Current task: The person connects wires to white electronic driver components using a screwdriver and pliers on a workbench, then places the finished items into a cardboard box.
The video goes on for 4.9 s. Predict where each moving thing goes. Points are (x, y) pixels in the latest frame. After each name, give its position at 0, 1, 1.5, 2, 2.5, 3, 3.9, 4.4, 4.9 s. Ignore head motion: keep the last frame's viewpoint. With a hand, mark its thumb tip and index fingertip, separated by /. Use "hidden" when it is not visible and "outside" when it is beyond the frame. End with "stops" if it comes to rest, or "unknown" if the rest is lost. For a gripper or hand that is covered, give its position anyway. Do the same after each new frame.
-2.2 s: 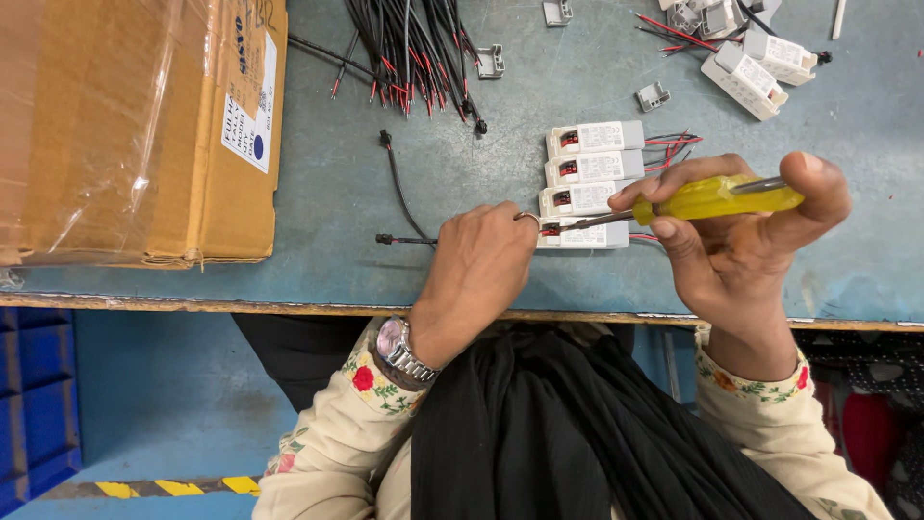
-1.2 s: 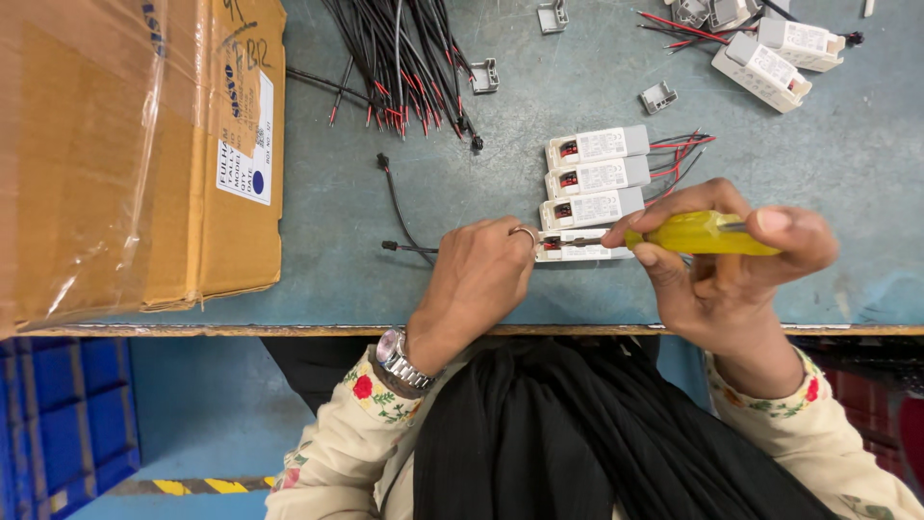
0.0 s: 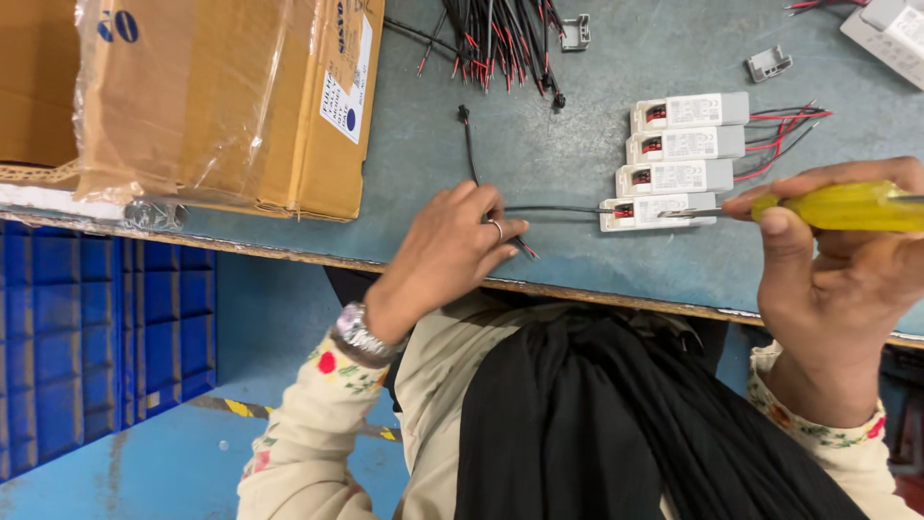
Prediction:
yellow-handled screwdriver: (801, 209) (849, 204) (844, 200) (839, 200) (838, 202) (854, 177) (764, 154) (767, 152) (756, 151)
black cable with connector: (474, 176) (520, 118) (512, 156) (516, 153) (518, 153) (528, 165) stops
left hand: (511, 252)/(517, 233) (643, 162)/(642, 152) (600, 191)/(605, 185) (598, 191)/(609, 183) (599, 187)/(608, 183) (602, 206)/(601, 208) stops
right hand: (771, 206)/(840, 196) (792, 208)/outside (790, 202)/outside (786, 202)/outside (785, 207)/outside (798, 184)/outside (733, 166)/(839, 105) (740, 166)/(845, 108) (734, 157)/(825, 107)

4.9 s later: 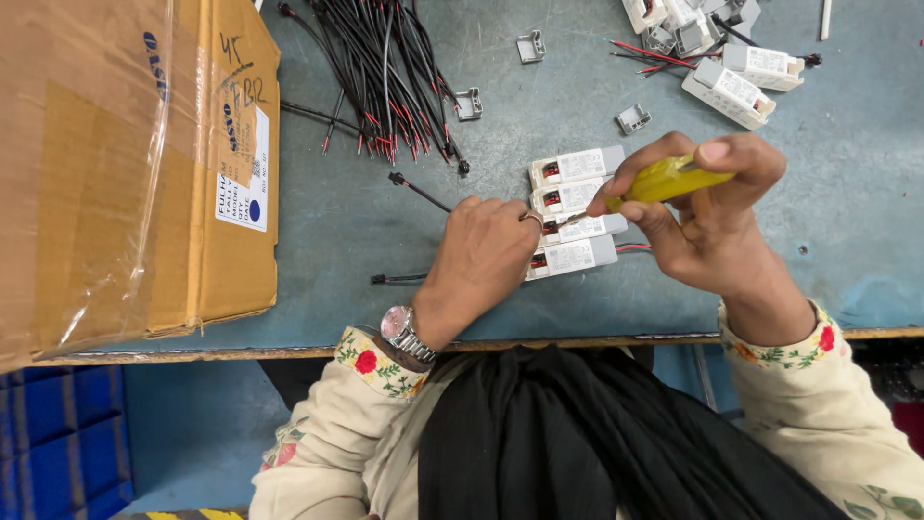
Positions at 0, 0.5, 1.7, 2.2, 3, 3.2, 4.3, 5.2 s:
yellow-handled screwdriver: (641, 192) (642, 191) (672, 197) (684, 187) (738, 172) (739, 178) (817, 157) (771, 167)
black cable with connector: (448, 211) (456, 209) (445, 211) (421, 225) stops
black cable with connector: hidden hidden hidden hidden (513, 105) (515, 98) (541, 127) (442, 175)
left hand: (521, 242)/(521, 240) (527, 241)/(528, 243) (521, 231)/(522, 231) (452, 85)/(471, 73) (508, 113)/(522, 99) (515, 106)/(527, 85) (571, 147)/(570, 135) (536, 195)/(524, 196)
right hand: (627, 194)/(684, 156) (625, 199)/(682, 158) (643, 202)/(726, 159) (659, 195)/(757, 131) (711, 180)/(882, 116) (715, 180)/(892, 119) (797, 166)/outside (757, 176)/outside

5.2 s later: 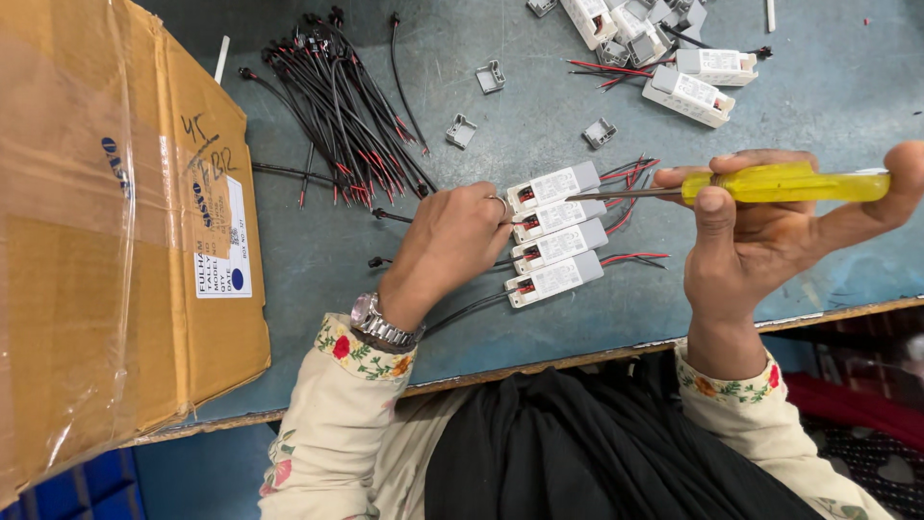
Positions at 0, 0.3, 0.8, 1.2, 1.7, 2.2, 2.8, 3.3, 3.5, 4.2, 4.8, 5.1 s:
yellow-handled screwdriver: (725, 188) (721, 190) (687, 196) (632, 197) (608, 185) (596, 192) (598, 191) (612, 198) (602, 199) (641, 184) (648, 177) (650, 179)
black cable with connector: (410, 220) (412, 222) (414, 225) (412, 225) (410, 224) (410, 222) (418, 222) (444, 232) stops
left hand: (506, 224)/(494, 225) (505, 225)/(490, 228) (508, 223)/(490, 231) (506, 225)/(488, 233) (503, 224)/(487, 232) (507, 225)/(491, 229) (511, 223)/(499, 227) (453, 195)/(448, 192) (392, 123)/(418, 110) (391, 164)/(414, 157) (415, 170)/(417, 165) (420, 169)/(439, 164)
right hand: (713, 195)/(872, 190) (709, 198)/(869, 191) (671, 201)/(819, 184) (616, 202)/(711, 147) (595, 197)/(657, 128) (584, 202)/(617, 154) (585, 201)/(631, 145) (595, 204)/(653, 147) (584, 208)/(636, 153) (618, 187)/(696, 129) (628, 180)/(723, 118) (629, 183)/(732, 127)

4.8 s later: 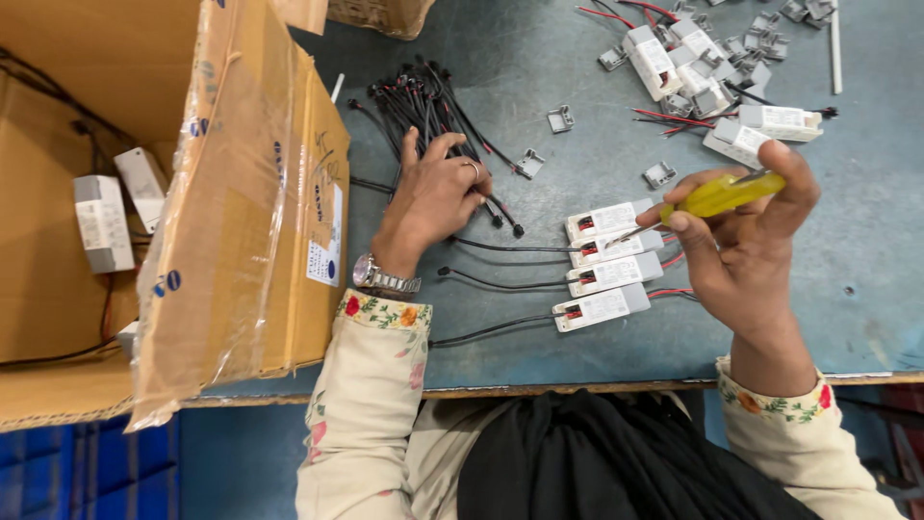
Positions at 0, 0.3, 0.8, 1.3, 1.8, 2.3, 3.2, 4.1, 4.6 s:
yellow-handled screwdriver: (693, 209) (695, 211) (695, 211) (727, 189) (729, 171) (738, 175) (734, 181) (730, 183) (703, 181)
black cable with connector: hidden hidden (495, 201) (524, 186) (539, 212) (542, 199) (552, 212) (557, 223) (557, 222)
left hand: (478, 197)/(481, 193) (483, 196)/(500, 193) (496, 223)/(500, 202) (538, 191)/(526, 186) (560, 214)/(559, 205) (550, 200)/(546, 197) (555, 215)/(555, 207) (548, 226)/(546, 227) (537, 235)/(542, 231)
right hand: (674, 213)/(761, 161) (676, 216)/(769, 170) (677, 215)/(768, 171) (706, 193)/(826, 149) (717, 182)/(835, 138) (721, 187)/(838, 151) (717, 194)/(836, 158) (712, 193)/(834, 151) (683, 190)/(794, 143)

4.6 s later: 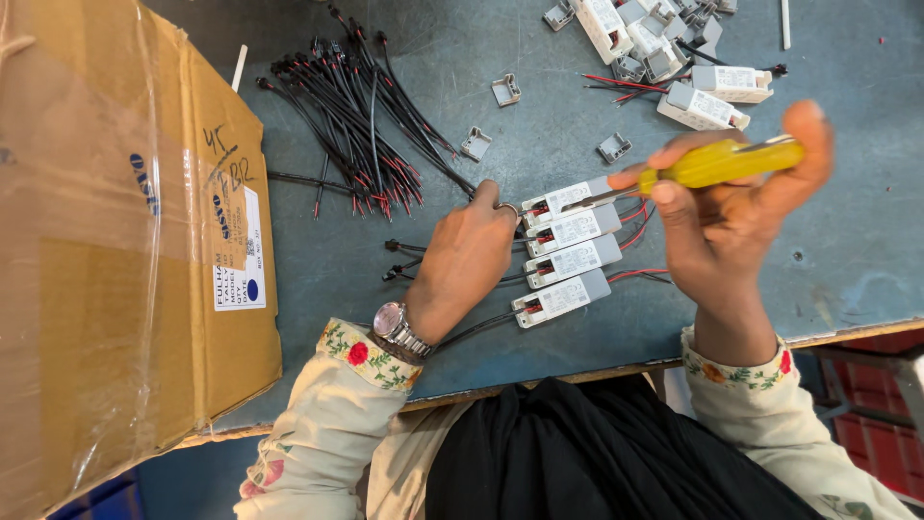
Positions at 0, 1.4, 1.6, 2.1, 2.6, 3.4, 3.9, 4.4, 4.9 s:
yellow-handled screwdriver: (679, 176) (589, 169) (591, 165) (635, 153) (628, 96) (499, 146) stops
white driver module: (566, 201) (566, 201) (566, 201) (554, 206) (540, 224) (540, 224) (540, 224) (520, 199) (511, 196)
black cable with connector: (517, 215) (427, 259) (421, 262) (413, 258) (457, 235) hidden hidden (490, 203) (498, 202)
small grey plastic cap: (475, 143) (475, 143) (475, 143) (475, 143) (499, 157) (544, 184) (561, 183) (534, 189) (526, 196)
left hand: (496, 232)/(502, 227) (501, 232)/(502, 228) (505, 225)/(502, 229) (502, 226)/(497, 230) (480, 160)/(482, 127) (536, 201)/(529, 176) (523, 213)/(512, 188) (494, 201)/(485, 199) (497, 201)/(487, 202)
right hand: (654, 183)/(781, 133) (572, 188)/(613, 124) (582, 183)/(635, 108) (608, 170)/(685, 91) (598, 120)/(662, 49) (539, 150)/(514, 133) (562, 214)/(555, 165) (525, 219)/(506, 181) (523, 214)/(505, 189)

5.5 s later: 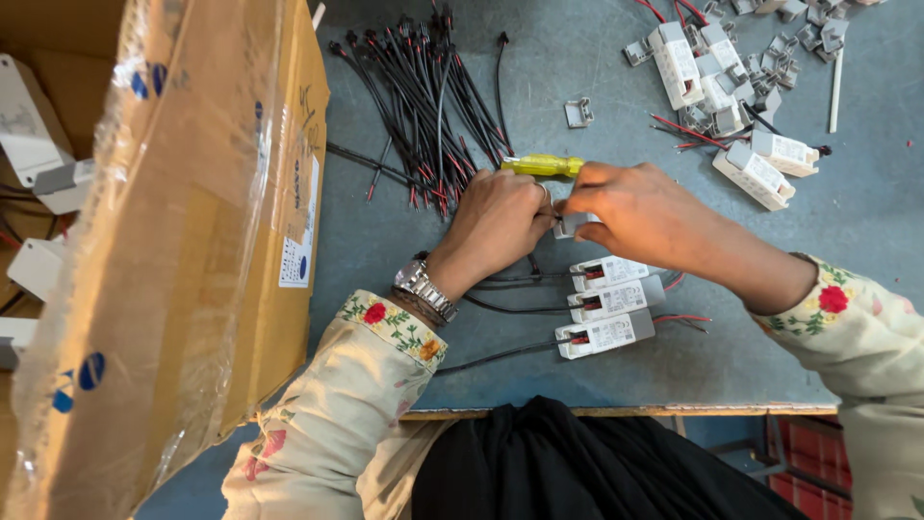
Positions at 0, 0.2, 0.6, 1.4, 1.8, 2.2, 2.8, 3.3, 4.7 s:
black cable with connector: (508, 279) (508, 279) (508, 279) (508, 279) (508, 279) (508, 279) (508, 279) (508, 279) (456, 270)
black cable with connector: (552, 218) (551, 215) (553, 217) (548, 220) (549, 219) (552, 219) (548, 213) (540, 224) (476, 245)
small grey plastic cap: (577, 113) (577, 113) (577, 113) (577, 113) (577, 113) (577, 113) (577, 113) (577, 113) (577, 270)
left hand: (550, 221)/(536, 220) (548, 221)/(536, 220) (549, 220)/(538, 221) (547, 220)/(536, 220) (547, 222)/(535, 222) (548, 221)/(536, 221) (544, 218)/(544, 219) (557, 233)/(529, 225) (560, 285)/(557, 271)
right hand: (584, 236)/(569, 215) (584, 237)/(569, 215) (582, 238)/(569, 212) (576, 239)/(566, 209) (572, 242)/(565, 217) (574, 240)/(567, 224) (576, 240)/(568, 206) (567, 245)/(561, 215) (593, 283)/(591, 262)

